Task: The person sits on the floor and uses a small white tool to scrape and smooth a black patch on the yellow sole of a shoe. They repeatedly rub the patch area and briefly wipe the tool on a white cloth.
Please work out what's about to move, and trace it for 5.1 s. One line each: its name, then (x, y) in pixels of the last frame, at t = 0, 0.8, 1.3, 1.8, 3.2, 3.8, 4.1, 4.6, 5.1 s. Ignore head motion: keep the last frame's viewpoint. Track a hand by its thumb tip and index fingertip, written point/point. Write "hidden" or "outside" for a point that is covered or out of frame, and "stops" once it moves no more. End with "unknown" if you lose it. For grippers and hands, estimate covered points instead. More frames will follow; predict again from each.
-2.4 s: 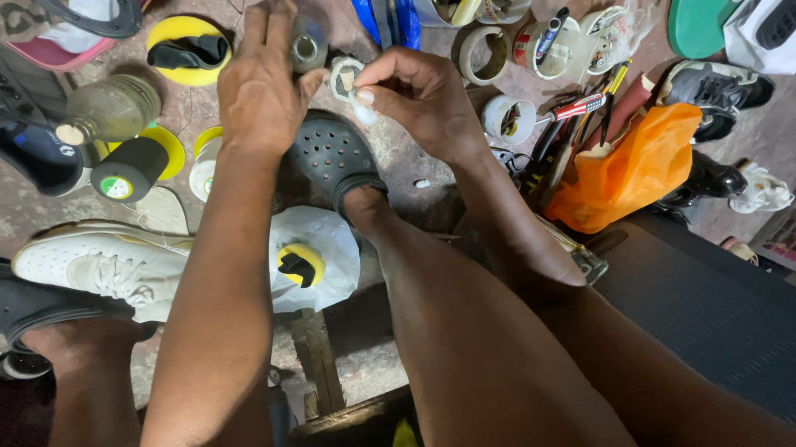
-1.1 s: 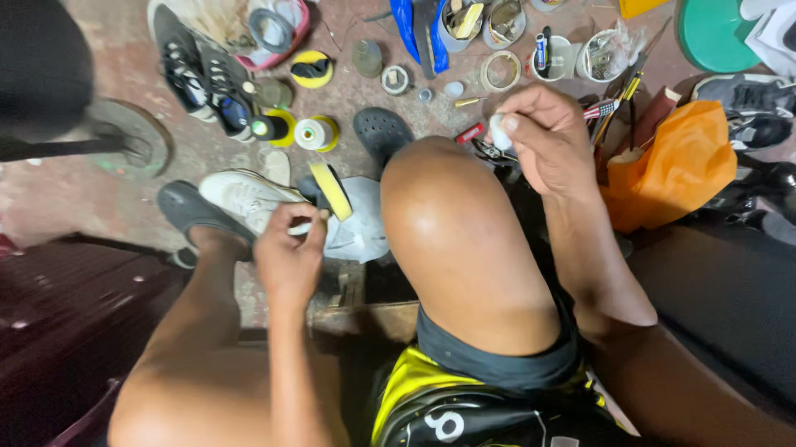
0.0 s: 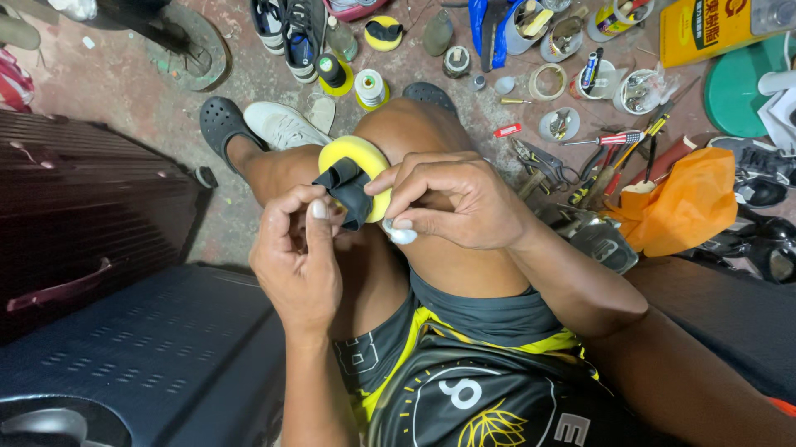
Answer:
yellow foam ring pad with black fabric: (354, 180) (349, 186) (328, 200) (308, 213) (301, 209) (308, 210) stops
small white cotton wad: (399, 232) (391, 245) (374, 223) (351, 221) (346, 223) (370, 214) (374, 224) (362, 241) (363, 241)
left hand: (319, 203)/(316, 193) (345, 204)/(331, 202) (332, 212)/(338, 203) (332, 206)/(342, 195) (335, 205)/(331, 177) (333, 210)/(325, 177) (333, 203)/(325, 173) (323, 197)/(315, 167) (318, 190)/(314, 161)
right hand: (395, 226)/(393, 215) (388, 236)/(384, 225) (374, 214)/(369, 203) (351, 209)/(344, 196) (345, 214)/(336, 201) (371, 204)/(361, 196) (370, 216)/(362, 206) (362, 236)/(354, 225) (367, 238)/(360, 227)

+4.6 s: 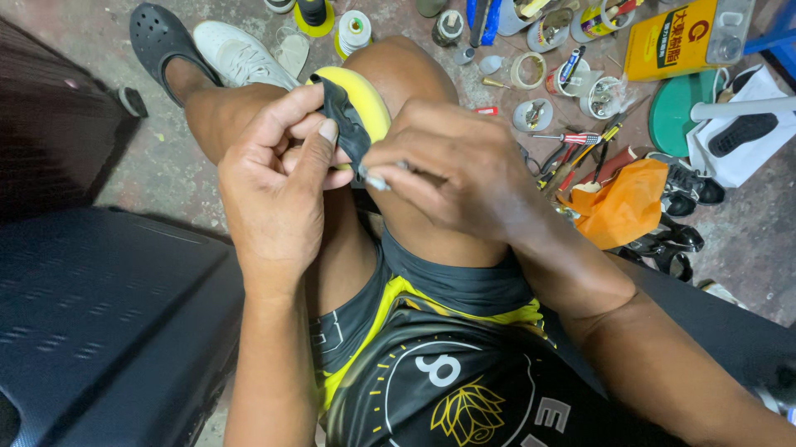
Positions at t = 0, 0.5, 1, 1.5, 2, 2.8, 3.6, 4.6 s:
yellow foam ring pad with black fabric: (350, 117) (351, 111) (351, 117) (361, 168) (379, 151) (374, 158) (372, 152) (367, 144)
small white cotton wad: (374, 180) (375, 181) (383, 187) (396, 194) (450, 196) (417, 201) (417, 200) (386, 198)
left hand: (328, 124)/(322, 86) (324, 114)/(321, 79) (330, 124)/(323, 85) (352, 201)/(346, 172) (390, 183)/(385, 167) (347, 179)/(340, 183) (356, 176)/(351, 170) (364, 176)/(375, 167)
right hand: (374, 175)/(370, 158) (379, 179)/(375, 163) (390, 178)/(384, 162) (398, 185)/(397, 170) (456, 186)/(458, 172) (419, 194)/(419, 181) (420, 195)/(421, 183) (396, 196)/(390, 182)

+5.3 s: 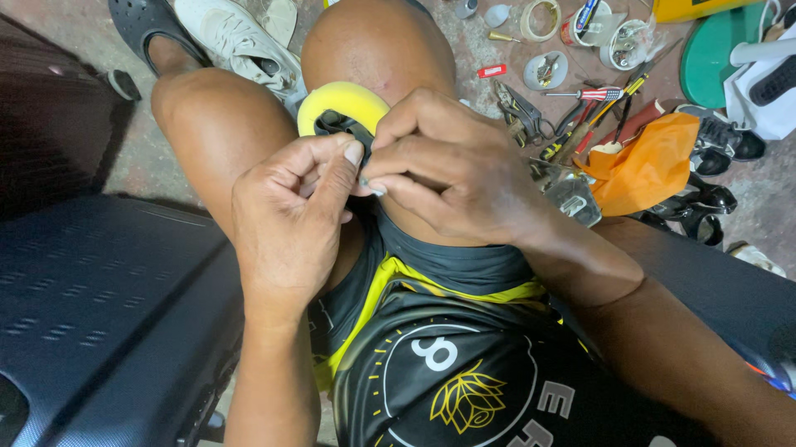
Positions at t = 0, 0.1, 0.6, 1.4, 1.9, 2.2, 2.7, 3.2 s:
yellow foam ring pad with black fabric: (345, 124) (346, 123) (342, 119) (349, 127) (342, 121) (354, 122) (381, 129) (373, 124)
small white cotton wad: (371, 186) (376, 196) (372, 186) (393, 161) (366, 150) (395, 153) (414, 172) (416, 166)
left hand: (352, 150)/(362, 150) (349, 147)/(359, 147) (337, 140)/(351, 143) (352, 164)/(356, 149) (362, 167)/(363, 151) (370, 155)/(351, 161) (381, 186)/(358, 175) (404, 181)/(393, 177)
right hand: (382, 184)/(377, 172) (386, 191)/(381, 183) (386, 188)/(381, 174) (400, 160)/(399, 149) (369, 143)/(366, 130) (404, 145)/(403, 134) (416, 163)/(421, 149) (424, 153)/(425, 140)

